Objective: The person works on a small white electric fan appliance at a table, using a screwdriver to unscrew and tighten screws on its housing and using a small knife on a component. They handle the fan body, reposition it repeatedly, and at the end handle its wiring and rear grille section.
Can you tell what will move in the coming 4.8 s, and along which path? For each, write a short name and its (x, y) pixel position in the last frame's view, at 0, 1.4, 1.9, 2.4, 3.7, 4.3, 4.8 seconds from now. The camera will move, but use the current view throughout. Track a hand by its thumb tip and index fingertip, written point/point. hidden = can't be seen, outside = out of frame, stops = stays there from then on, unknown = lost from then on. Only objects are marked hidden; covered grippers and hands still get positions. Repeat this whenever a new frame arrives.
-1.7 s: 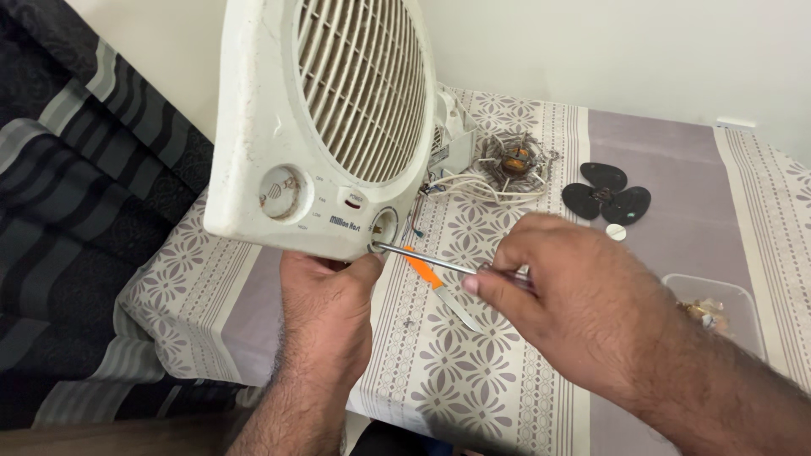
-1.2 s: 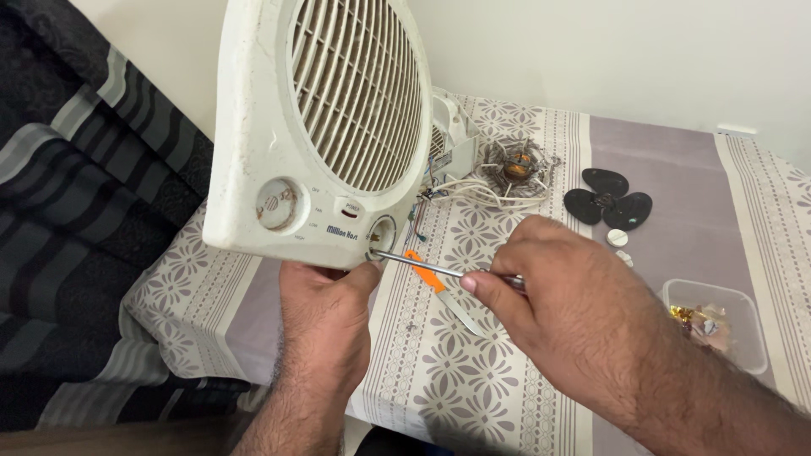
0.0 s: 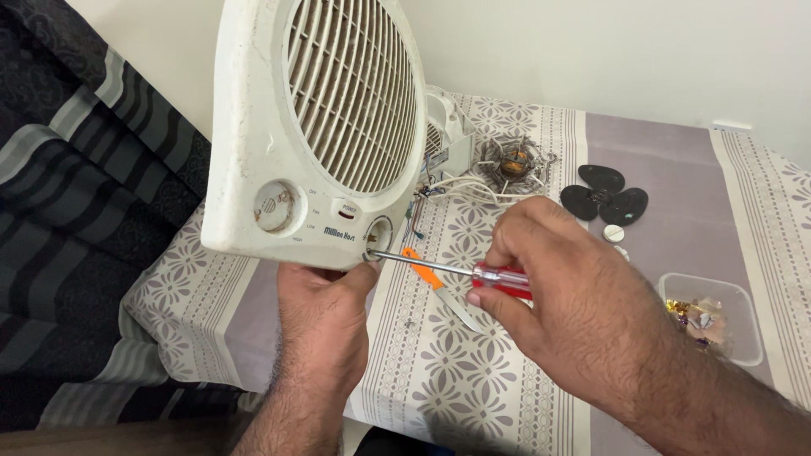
white fan front cover with grille: (324, 137) (329, 135) (377, 142) (394, 177) (383, 162) (383, 157) (400, 159)
red-handled screwdriver: (474, 274) (469, 275) (477, 269) (478, 287) (462, 285) (469, 283) (484, 291)
left hand: (379, 267)/(363, 220) (379, 262)/(358, 219) (384, 254)/(362, 202) (389, 271)/(377, 219) (380, 269)/(363, 208) (382, 267)/(363, 202) (393, 268)/(377, 206)
right hand: (465, 293)/(497, 272) (479, 271)/(502, 295) (468, 292)/(512, 278) (503, 293)/(514, 293) (472, 292)/(484, 299) (487, 294)/(499, 307) (503, 291)/(506, 293)

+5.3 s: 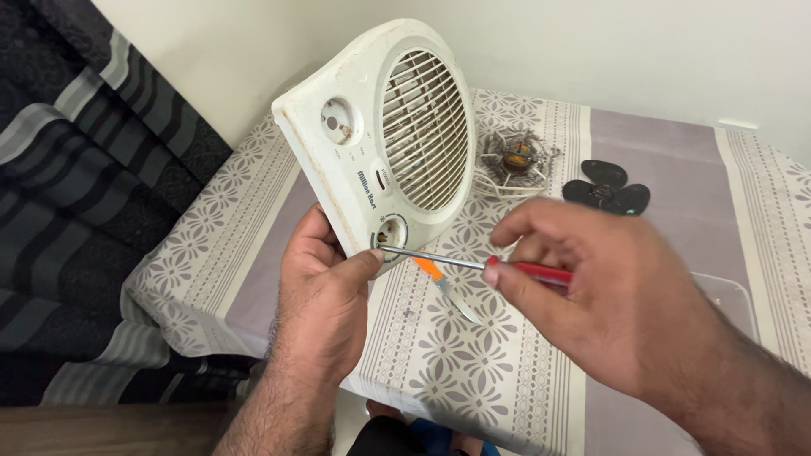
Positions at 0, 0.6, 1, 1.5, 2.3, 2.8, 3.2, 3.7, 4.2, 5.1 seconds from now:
white fan front cover with grille: (390, 147) (336, 150) (344, 153) (359, 156) (589, 163) (487, 227) (477, 236) (497, 237) (520, 210) (716, 255)
red-handled screwdriver: (482, 266) (455, 261) (455, 274) (486, 255) (538, 289) (607, 313) (645, 320) (587, 305) (631, 281) outside
small metal thermostat: hidden hidden hidden hidden hidden hidden hidden hidden (453, 265) (549, 311)
left hand: (381, 254)/(367, 190) (343, 258)/(323, 196) (348, 261)/(328, 196) (357, 258)/(344, 205) (500, 261)/(525, 221) (465, 288)/(462, 249) (457, 296)/(455, 262) (464, 291)/(467, 251) (423, 225)/(457, 233) (537, 305)/(536, 308)
right hand: (496, 268)/(495, 250) (471, 290)/(471, 248) (477, 284)/(468, 274) (505, 284)/(505, 262) (528, 244)/(501, 235) (562, 321)/(563, 318) (603, 311)/(591, 307) (564, 292)/(545, 284) (601, 267)/(581, 257) (810, 344)/(809, 319)

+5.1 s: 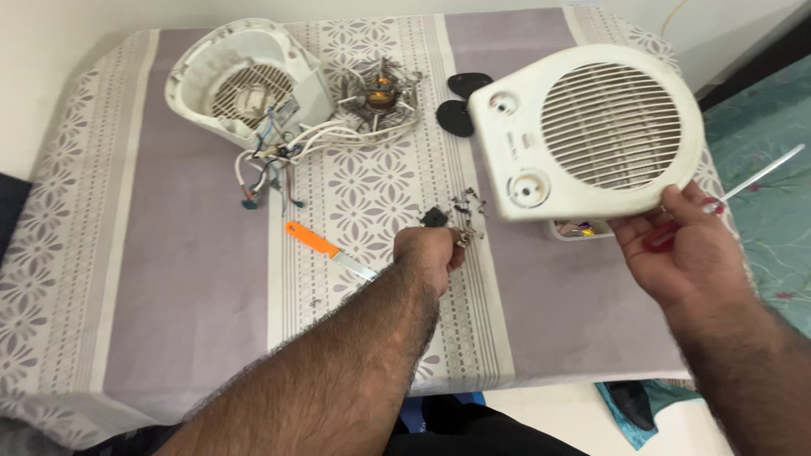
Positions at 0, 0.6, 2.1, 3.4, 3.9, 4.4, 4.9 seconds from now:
white fan front cover with grille: (589, 134) (575, 126) (144, 210) (144, 222) stops
red-handled screwdriver: (716, 204) (723, 171) (477, 200) (448, 263) (444, 259) (433, 259) (432, 265)
small metal thermostat: (463, 238) (488, 238) stops
left hand: (454, 234)/(454, 236) (443, 214)/(454, 223) (170, 261)/(187, 255) (248, 327)/(237, 322) (233, 319)/(223, 299) (239, 331)/(245, 300) (245, 361)/(246, 301)
right hand: (675, 189)/(671, 167) (670, 163)/(661, 135) (479, 218)/(482, 226) (464, 303)/(489, 274) (469, 291)/(486, 273) (467, 298)/(480, 287) (456, 313)/(479, 295)

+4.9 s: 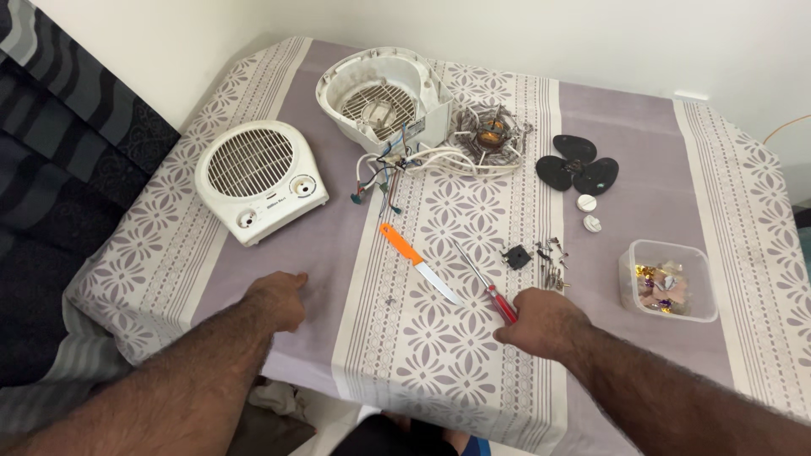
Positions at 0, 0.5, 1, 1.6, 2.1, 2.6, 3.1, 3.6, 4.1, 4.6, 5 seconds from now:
left hand: (291, 325)/(305, 273) (307, 311)/(303, 281) (320, 256)/(304, 247) (293, 204)/(285, 191) (240, 227)/(247, 220) (275, 231)/(278, 224) (346, 227)/(347, 220) (395, 231)/(398, 226) (373, 293)/(353, 283) (345, 311)/(329, 274) (338, 317)/(335, 292)
right hand: (499, 339)/(524, 330) (497, 338)/(523, 327) (500, 300)/(521, 293) (449, 214)/(462, 202) (391, 219)/(404, 201) (408, 222)/(418, 208) (476, 243)/(483, 229) (523, 271)/(526, 263) (508, 305)/(508, 308) (508, 327)/(524, 306) (512, 319)/(529, 318)

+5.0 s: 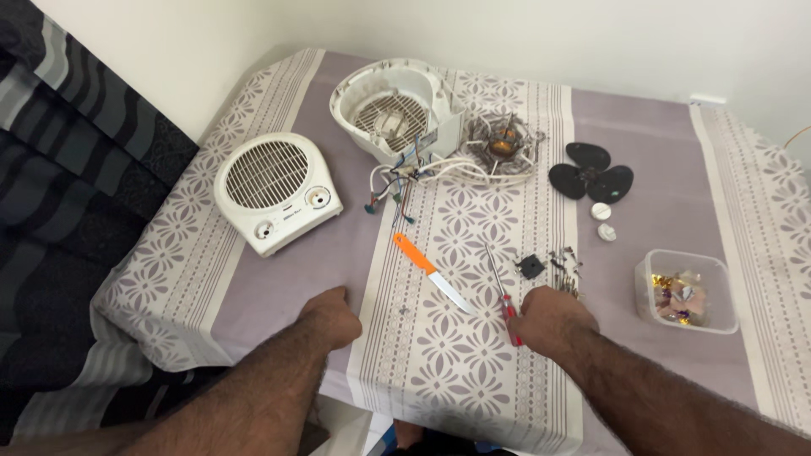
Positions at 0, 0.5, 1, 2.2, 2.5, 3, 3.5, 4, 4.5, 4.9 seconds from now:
white fan front cover with grille: (275, 190) (275, 190) (275, 190) (275, 190) (275, 190) (275, 190) (275, 188) (254, 186) stops
small black rotary switch: (531, 266) (531, 266) (531, 266) (531, 266) (530, 274) (528, 296) (541, 299) (546, 311) (570, 315) (561, 309)
left hand: (346, 325)/(343, 300) (340, 309)/(340, 296) (339, 320)/(338, 285) (274, 261)/(283, 265) (265, 256)/(270, 256) (268, 254)/(267, 256) (269, 243)/(267, 255) (228, 235)/(224, 250) (279, 240)/(283, 247) (309, 230)/(313, 239)
right hand: (515, 327)/(531, 327) (524, 330)/(530, 325) (515, 330)/(531, 327) (525, 292)/(560, 253) (527, 304)/(552, 265) (532, 313)/(550, 297) (540, 315)/(558, 291) (544, 327)/(566, 307) (566, 327)/(588, 306) (559, 314)/(586, 299)

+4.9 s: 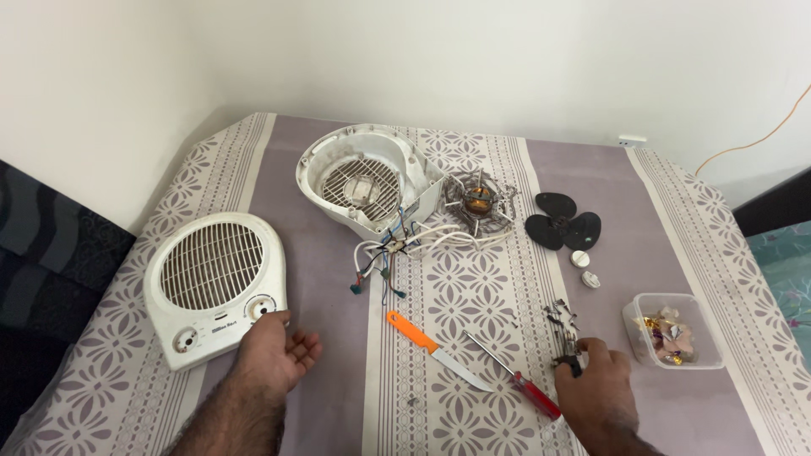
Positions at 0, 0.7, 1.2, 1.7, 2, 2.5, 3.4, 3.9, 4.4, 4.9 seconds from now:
white fan rear housing with wires: (367, 182) (367, 182) (367, 178) (369, 183) (376, 189) (379, 191) (374, 195) (353, 236) (339, 252) (327, 299)
motor with wire heating frame: (479, 203) (479, 203) (479, 203) (479, 203) (479, 203) (479, 203) (481, 204) (490, 221) (490, 254) (496, 261)
orange-handled knife: (436, 351) (436, 351) (436, 351) (436, 351) (436, 351) (436, 351) (436, 351) (447, 356) (440, 352) (450, 361)
left hand: (285, 316)/(289, 323) (354, 216)/(351, 232) (386, 248)/(388, 256) (416, 258)/(426, 256) (390, 243)/(395, 268) (386, 243)/(393, 262) (388, 257)/(400, 271) (387, 291)/(402, 297) (378, 311)/(389, 312) (401, 344)/(402, 343)
right hand: (562, 366)/(583, 345) (467, 241)/(490, 238) (441, 222)/(457, 215) (422, 241)/(420, 242) (429, 261)/(423, 259) (509, 242)/(518, 251) (516, 221)/(508, 221) (524, 234)/(518, 236) (521, 271)/(514, 270) (508, 377)/(511, 353)

